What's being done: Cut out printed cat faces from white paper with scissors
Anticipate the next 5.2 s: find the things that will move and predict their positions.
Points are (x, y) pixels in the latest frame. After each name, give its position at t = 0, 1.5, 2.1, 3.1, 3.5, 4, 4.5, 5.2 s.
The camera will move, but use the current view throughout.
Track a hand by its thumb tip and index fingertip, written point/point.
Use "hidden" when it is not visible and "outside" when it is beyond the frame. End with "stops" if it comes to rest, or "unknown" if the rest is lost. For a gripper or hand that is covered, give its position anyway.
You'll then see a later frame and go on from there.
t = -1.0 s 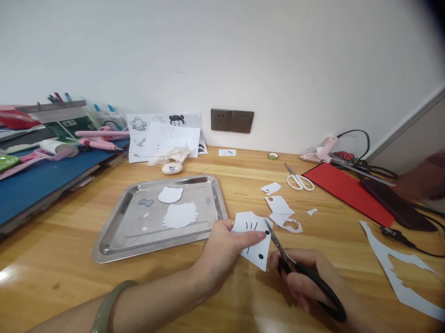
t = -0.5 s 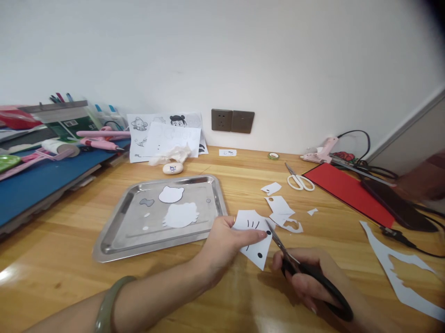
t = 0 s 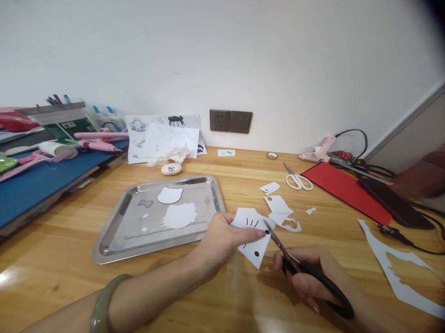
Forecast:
black-handled scissors: (297, 265) (299, 268) (300, 270) (310, 260) (303, 279) (304, 278) (309, 280) (312, 282)
white paper with printed cat face: (251, 236) (252, 237) (252, 237) (265, 213) (252, 228) (251, 228) (251, 227) (254, 226)
left hand: (266, 234)/(266, 228) (269, 238)/(268, 232) (268, 239)/(268, 231) (265, 234)/(267, 223) (277, 239)/(270, 227) (276, 240)/(275, 222) (279, 241)/(275, 222) (278, 243)/(277, 230)
right hand: (286, 275)/(278, 276) (290, 286)/(280, 280) (298, 290)/(282, 283) (289, 265)/(283, 262) (287, 291)/(280, 280) (299, 302)/(279, 284) (310, 309)/(283, 287) (315, 310)/(284, 291)

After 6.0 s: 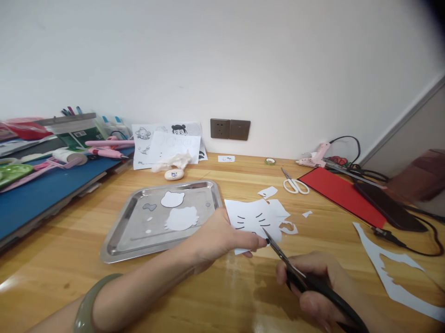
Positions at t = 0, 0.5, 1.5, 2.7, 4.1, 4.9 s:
black-handled scissors: (302, 277) (298, 278) (294, 273) stops
white paper with printed cat face: (251, 225) (251, 224) (263, 214) (261, 214) (268, 220) (270, 214)
right hand: (292, 298)/(279, 289) (293, 309)/(281, 295) (289, 290)/(272, 277) (284, 286)/(276, 282) (295, 306)/(282, 292) (282, 291)/(278, 281)

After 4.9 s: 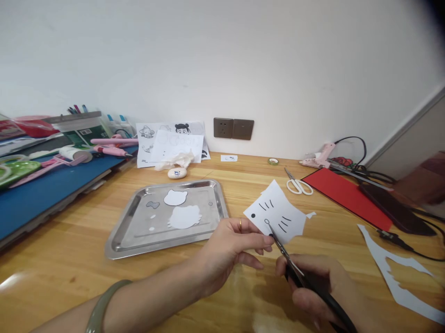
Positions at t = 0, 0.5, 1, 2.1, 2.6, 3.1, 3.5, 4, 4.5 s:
white paper with printed cat face: (274, 214) (273, 214) (274, 216) (276, 218) (278, 220) (280, 222) (282, 222) (275, 216) (277, 214)
left hand: (275, 242)/(273, 239) (277, 246)/(275, 241) (275, 245)/(273, 243) (275, 248)/(274, 245) (273, 249)/(274, 245) (271, 249)/(270, 247) (270, 248)/(271, 244) (273, 246)/(273, 239) (268, 235)/(265, 236)
right hand: (286, 292)/(281, 281) (284, 294)/(283, 287) (283, 295)/(284, 286) (296, 305)/(284, 290) (300, 313)/(287, 294) (298, 312)/(286, 294) (302, 314)/(287, 296) (283, 300)/(282, 288) (278, 293)/(279, 283)

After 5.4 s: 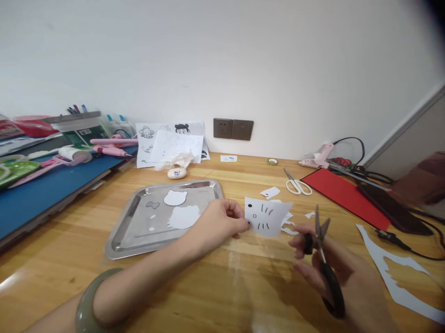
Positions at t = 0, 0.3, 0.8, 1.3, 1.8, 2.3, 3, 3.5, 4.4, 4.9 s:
black-handled scissors: (325, 262) (315, 256) (319, 253) (313, 252) (303, 263) (292, 275) (294, 273) stops
white paper with printed cat face: (266, 217) (279, 243) (286, 236) (282, 233) (274, 222) (282, 225) (298, 238) (297, 237) (296, 235) (299, 237)
left hand: (249, 226)/(243, 225) (263, 252)/(260, 249) (269, 242)/(263, 238) (265, 235)/(264, 238) (255, 222)/(252, 226) (261, 229)/(262, 232) (273, 242)/(273, 247) stops
right hand: (291, 258)/(292, 231) (284, 253)/(287, 247) (285, 246)/(295, 247) (281, 245)/(294, 252) unknown

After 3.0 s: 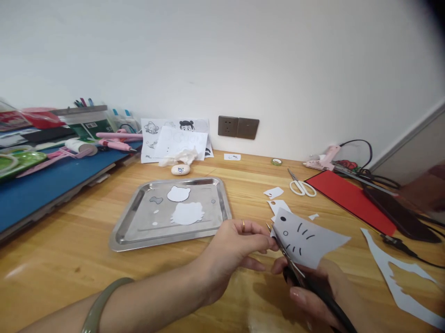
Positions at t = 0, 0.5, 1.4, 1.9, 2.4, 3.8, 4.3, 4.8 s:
black-handled scissors: (298, 274) (298, 273) (298, 272) (300, 274) (303, 275) (303, 276) (302, 275) (308, 255)
white paper with printed cat face: (305, 239) (305, 238) (303, 236) (306, 238) (309, 240) (313, 247) (310, 245) (247, 214)

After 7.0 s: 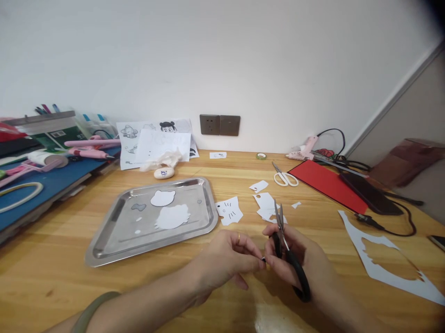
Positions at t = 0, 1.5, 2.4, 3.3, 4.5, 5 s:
black-handled scissors: (287, 252) (275, 264) (277, 265) (278, 266) (281, 267) (281, 267)
small black paper eye cutout: (264, 261) (255, 230) (253, 229) (254, 229) (253, 232) (252, 232)
left hand: (268, 266)/(264, 264) (257, 235)/(258, 238) (257, 233)/(257, 239) (256, 235)/(258, 239) (255, 240)/(257, 242) (255, 241)/(254, 242)
right hand: (263, 254)/(264, 237) (257, 276)/(248, 265) (261, 276)/(254, 274) (261, 276)/(259, 268) (263, 281)/(264, 277) (264, 287)/(266, 280)

